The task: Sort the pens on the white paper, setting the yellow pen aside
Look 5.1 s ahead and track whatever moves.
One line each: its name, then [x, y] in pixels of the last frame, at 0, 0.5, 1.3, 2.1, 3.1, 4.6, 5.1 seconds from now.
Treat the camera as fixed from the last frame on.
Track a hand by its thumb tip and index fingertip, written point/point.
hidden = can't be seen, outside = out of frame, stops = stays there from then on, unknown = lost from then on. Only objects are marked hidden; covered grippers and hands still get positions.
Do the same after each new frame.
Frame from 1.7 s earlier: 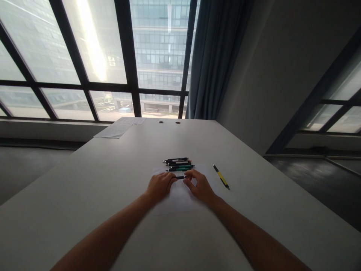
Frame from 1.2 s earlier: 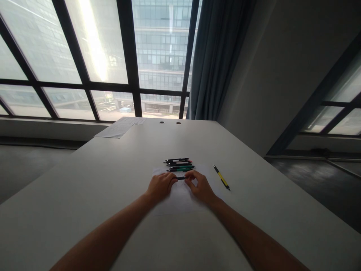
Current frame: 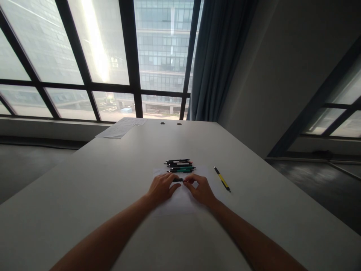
black pen: [177, 180] [175, 181] [175, 181] [175, 181] [170, 178] [170, 183] [171, 185]
thin ink refill: hidden hidden hidden [184, 181] [187, 177] [189, 185] [189, 185]
small silver pen tip: [184, 180] [189, 178] hidden hidden hidden [193, 179] [193, 179]
left hand: [180, 185]/[178, 180] [176, 181]/[176, 181] [176, 182]/[176, 182] [178, 183]/[177, 181] [174, 179]/[172, 180] [172, 189]/[182, 186] [163, 182]/[173, 179]
right hand: [185, 182]/[184, 182] [191, 178]/[189, 178] [189, 181]/[186, 178] [189, 180]/[189, 181] [193, 176]/[192, 178] [199, 177]/[199, 180] [195, 184]/[197, 185]

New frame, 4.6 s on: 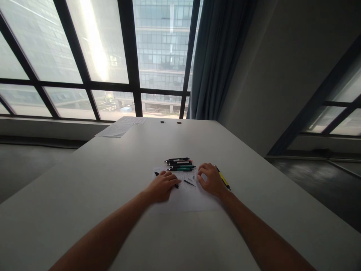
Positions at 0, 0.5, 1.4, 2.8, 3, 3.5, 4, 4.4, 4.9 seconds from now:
black pen: [170, 181] [171, 183] [166, 171] [168, 174] [168, 175] [174, 175] [175, 174] [175, 175] [178, 177]
thin ink refill: [189, 183] [189, 183] [193, 173] [194, 173] [193, 173] [187, 175] hidden hidden hidden
small silver pen tip: [193, 178] [193, 178] [193, 178] [193, 178] [193, 178] hidden hidden hidden [186, 177]
left hand: [173, 187]/[182, 184] [164, 180]/[173, 178] [167, 172]/[170, 171] [168, 174]/[172, 175] [167, 175]/[173, 175] [169, 176]/[179, 173] [173, 176]/[176, 173] [174, 177]/[176, 175] [176, 179]/[179, 177]
right hand: [199, 176]/[200, 178] [196, 182]/[197, 184] [200, 173]/[198, 176] [202, 172]/[199, 175] [202, 172]/[199, 175] [195, 173]/[193, 176] [193, 179]/[190, 181] [191, 174]/[189, 177] [188, 175]/[187, 179]

